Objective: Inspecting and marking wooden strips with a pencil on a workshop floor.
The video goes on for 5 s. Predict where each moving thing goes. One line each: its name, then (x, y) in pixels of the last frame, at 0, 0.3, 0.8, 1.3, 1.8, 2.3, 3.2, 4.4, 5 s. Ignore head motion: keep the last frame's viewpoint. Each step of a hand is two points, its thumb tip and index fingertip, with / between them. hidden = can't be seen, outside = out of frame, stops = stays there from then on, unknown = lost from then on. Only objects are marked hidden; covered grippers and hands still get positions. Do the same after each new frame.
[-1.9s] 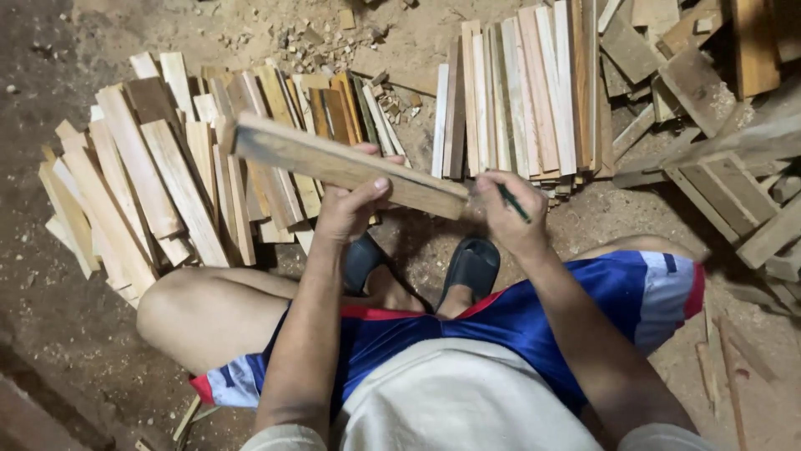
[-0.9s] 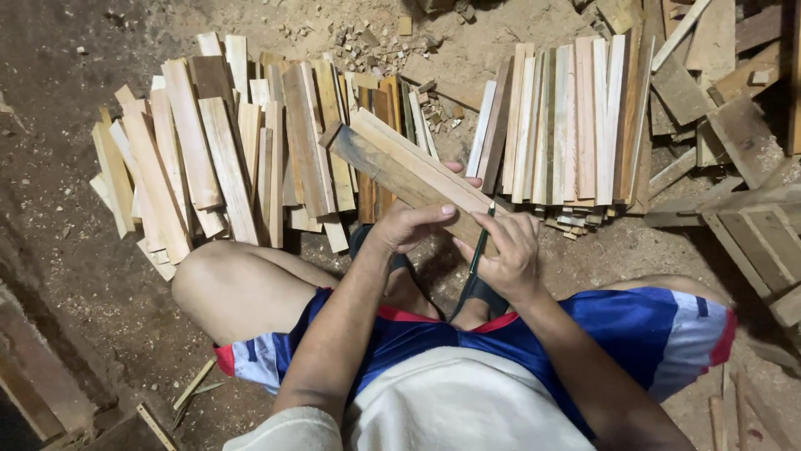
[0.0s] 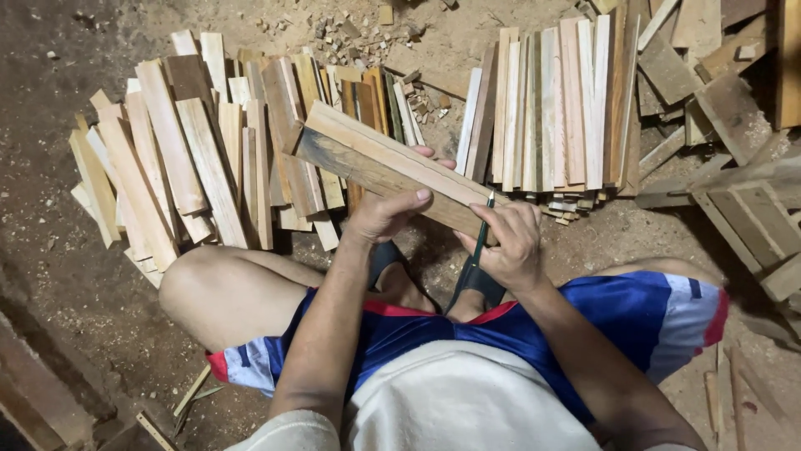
wooden template with end stop: (388, 184) (391, 185) (412, 199) (419, 197) (395, 180) (377, 173) (446, 176) (517, 168) (509, 171)
green pencil: (483, 228) (484, 227) (464, 187) (473, 175) (519, 206) (525, 211) (529, 193) (608, 154) (632, 150)
pale wooden strip: (400, 155) (407, 157) (423, 157) (433, 150) (426, 146) (409, 141) (622, 117) (797, 49) outside
left hand: (428, 196)/(428, 149) (430, 197)/(428, 150) (460, 235)/(461, 202) (463, 244)/(468, 216) (441, 202)/(440, 155) (411, 188)/(407, 141) (473, 185)/(453, 155) (539, 174)/(528, 153) (527, 178)/(520, 156)
right hand: (460, 230)/(473, 206) (458, 230)/(472, 204) (432, 161)/(414, 161) (438, 152)/(421, 153) (486, 186)/(470, 199) (493, 191)/(479, 198) (477, 195)/(508, 163) (586, 134)/(619, 131) (615, 131)/(634, 133)

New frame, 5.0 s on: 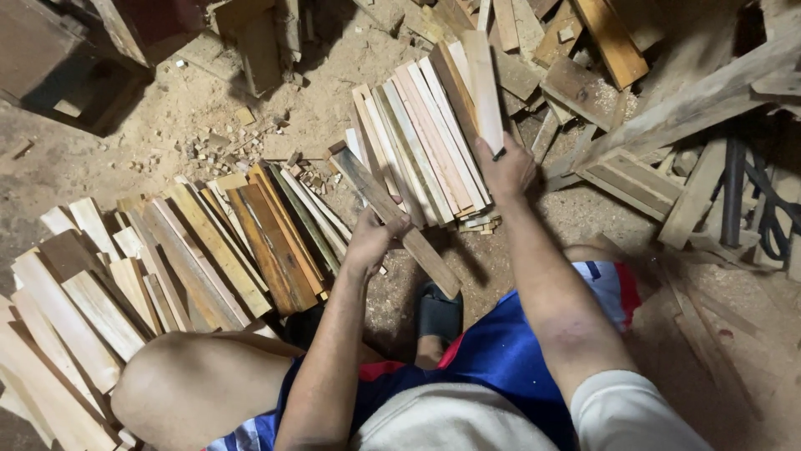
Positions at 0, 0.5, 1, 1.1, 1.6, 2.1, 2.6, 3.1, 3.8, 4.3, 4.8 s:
wooden template with end stop: (394, 219) (394, 222) (391, 224) (391, 224) (391, 227) (390, 229) (402, 219) (410, 192) (400, 201) stops
green pencil: (499, 154) (499, 152) (498, 150) (496, 155) (489, 159) (463, 161) (481, 150) (493, 155) (485, 163) (458, 184) (461, 181)
pale wooden strip: (483, 94) (492, 92) (534, 113) stops
wide golden-brown strip: (458, 106) (458, 106) (464, 94) (468, 93) (469, 90) (470, 98) stops
narrow yellowish strip: hidden (477, 87) (477, 87) (477, 87) (506, 84) (519, 98) stops
whitish wooden strip: hidden (453, 126) (453, 126) (453, 126) (453, 126) (448, 107) (468, 86) (505, 99) stops
pinkish wooden strip: (433, 138) (433, 138) (433, 138) (433, 138) (433, 138) (433, 138) (433, 138) (433, 138) (468, 92) (487, 102) (487, 102)
left hand: (411, 220)/(400, 201) (409, 221)/(398, 205) (406, 224)/(395, 207) (405, 225)/(396, 207) (404, 225)/(395, 208) (403, 227)/(394, 211) (417, 220)/(406, 203) (410, 196)/(403, 173) (400, 204)/(395, 183) stops
right hand: (477, 144)/(495, 140) (504, 133)/(517, 125) (486, 140)/(498, 138) (482, 140)/(499, 139) (473, 148)/(487, 148) (435, 164)/(468, 142) (462, 144)/(483, 137) (476, 144)/(492, 138) (468, 155)/(489, 145) (450, 176)/(466, 165) (446, 174)/(461, 173)

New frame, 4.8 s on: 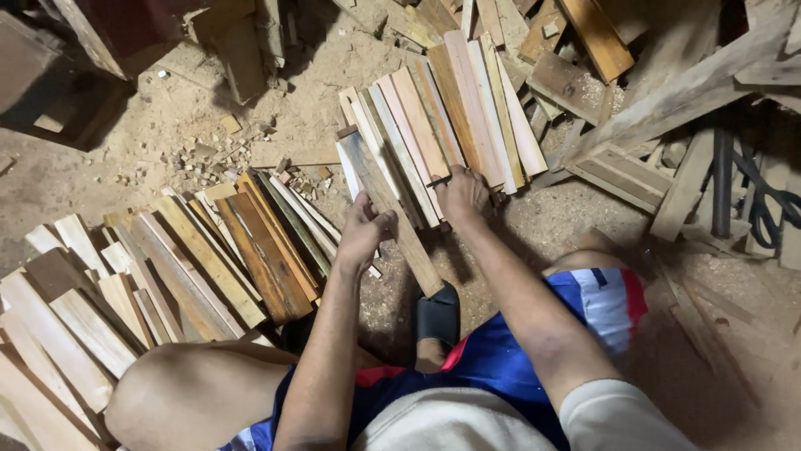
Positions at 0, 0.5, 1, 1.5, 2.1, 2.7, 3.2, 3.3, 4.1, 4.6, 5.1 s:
wooden template with end stop: (390, 213) (389, 212) (390, 213) (385, 215) (385, 216) (386, 218) (379, 221) (379, 222) (372, 225) (366, 226) (333, 229)
green pencil: (451, 184) (454, 181) (515, 149) (432, 192) (484, 154) (470, 168) (431, 194) (432, 198) (420, 200) (445, 177) (390, 216)
peach wooden strip: (421, 123) (423, 127) (479, 95) (478, 104) stops
pinkish-tan wooden strip: hidden hidden (414, 143) (402, 127) (479, 84) (490, 103) stops
left hand: (391, 215)/(385, 190) (390, 217)/(382, 192) (391, 217)/(383, 195) (387, 218)/(380, 197) (386, 221)/(378, 198) (387, 221)/(379, 200) (379, 224)/(372, 202) (379, 225)/(372, 203) (372, 228)/(365, 206) (368, 229)/(360, 207) (336, 235)/(325, 216)
right hand: (436, 178)/(451, 177) (442, 168)/(456, 170) (509, 136)/(513, 134) (420, 180)/(426, 179) (471, 138)/(486, 128) (447, 156)/(464, 144) (418, 191)/(434, 191) (424, 187)/(433, 190) (411, 198)/(430, 193) (428, 173)/(447, 157) (366, 207)/(372, 201)

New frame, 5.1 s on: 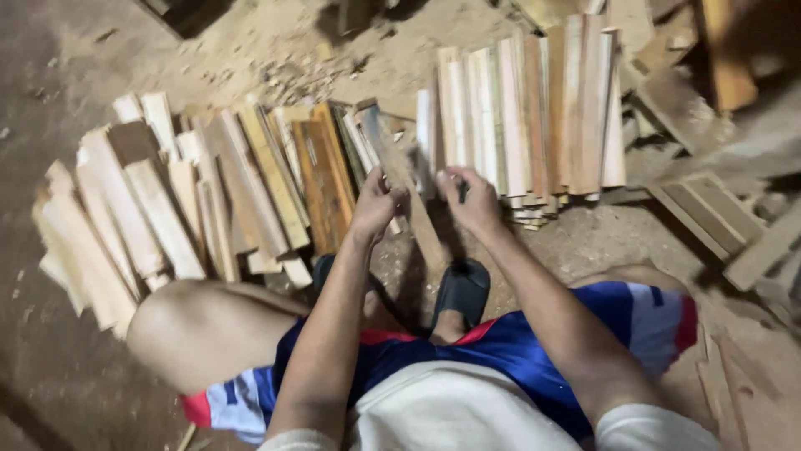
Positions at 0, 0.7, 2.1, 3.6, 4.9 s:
wooden template with end stop: (404, 188) (344, 176) (353, 175) (334, 186) (427, 227)
green pencil: (462, 192) (387, 224) (420, 247) (422, 254) (458, 183)
brown strip with dark streak: (238, 185) (237, 180) (350, 180) (338, 177) (461, 271)
left hand: (406, 194)/(400, 172) (272, 217)/(254, 219) (393, 206)/(386, 171) (368, 199)/(362, 164) (443, 248)/(443, 219)
right hand: (441, 176)/(447, 172) (361, 230)/(376, 204) (400, 235)/(411, 206) (400, 239)/(415, 219) (438, 146)/(411, 152)

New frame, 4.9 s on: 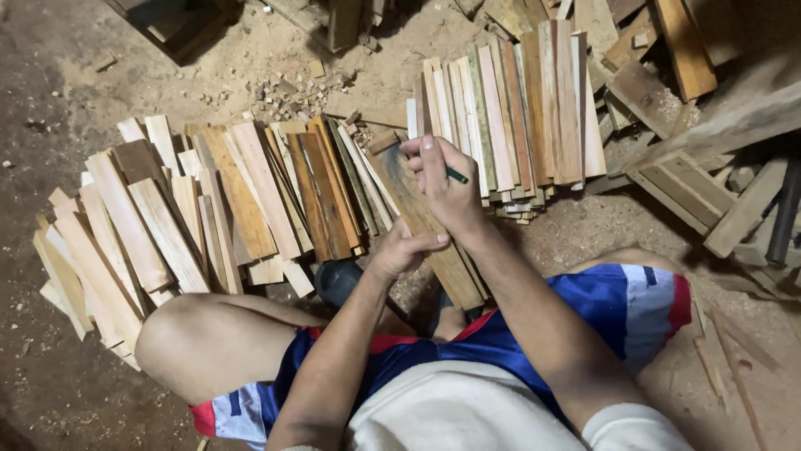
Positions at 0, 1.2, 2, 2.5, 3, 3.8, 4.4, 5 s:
wooden template with end stop: (425, 223) (383, 203) (334, 176) (370, 189) (370, 196) (346, 191) (378, 201) (361, 195)
green pencil: (452, 173) (468, 202) (496, 230) (441, 237) (439, 243) (450, 246) (470, 230) (468, 229)
brown strip with dark streak: (461, 257) (395, 186) (346, 159) (380, 173) (376, 167) (354, 167) (387, 168) (365, 168)
left hand: (442, 242)/(440, 214) (407, 210)/(405, 173) (358, 179)/(350, 145) (402, 207)/(397, 167) (404, 212)/(403, 170) (372, 198)/(366, 158) (405, 209)/(407, 172) (393, 200)/(381, 160)
right hand: (430, 139)/(405, 148) (466, 175)/(432, 185) (473, 209)/(462, 218) (418, 240)/(427, 217) (415, 247)/(426, 226) (426, 250)/(435, 229) (420, 247)/(439, 218) (445, 239)/(449, 212)

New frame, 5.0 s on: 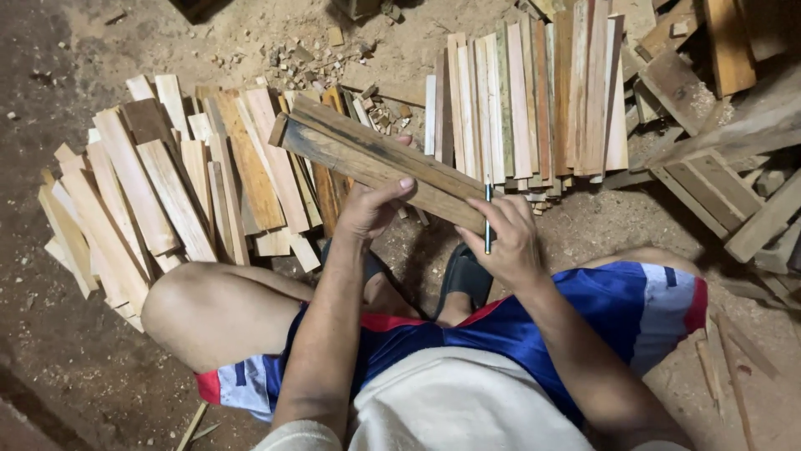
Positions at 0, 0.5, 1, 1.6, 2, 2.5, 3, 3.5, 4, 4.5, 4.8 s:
wooden template with end stop: (382, 175) (385, 181) (379, 177) (427, 209) (429, 209) (372, 176) (357, 170) (422, 201) (393, 178) (411, 165) (394, 187)
green pencil: (488, 218) (496, 219) (496, 218) (469, 183) (489, 194) (505, 215) (542, 213) (474, 187) (473, 230) (487, 239) (471, 237)
brown strip with dark streak: (388, 148) (395, 151) (387, 150) (417, 158) (418, 163) (382, 149) (372, 145) (414, 157) (404, 152) (405, 163) (411, 153)
left hand: (416, 183)/(405, 140) (420, 187)/(408, 145) (419, 185)/(407, 144) (468, 248)/(464, 217) (464, 237)/(460, 209) (412, 195)/(402, 150) (406, 181)/(388, 135) (465, 233)/(464, 193) (433, 199)/(423, 173) (431, 202)/(426, 187) (431, 214)/(429, 181)
right hand: (463, 227)/(470, 199) (465, 228)/(475, 202) (466, 225)/(476, 199) (447, 151)/(419, 157) (458, 161)/(438, 171) (479, 194)/(463, 209) (517, 188)/(498, 198) (440, 161)/(418, 175) (445, 235)/(457, 205) (457, 231)/(476, 206) (442, 239)/(456, 215)

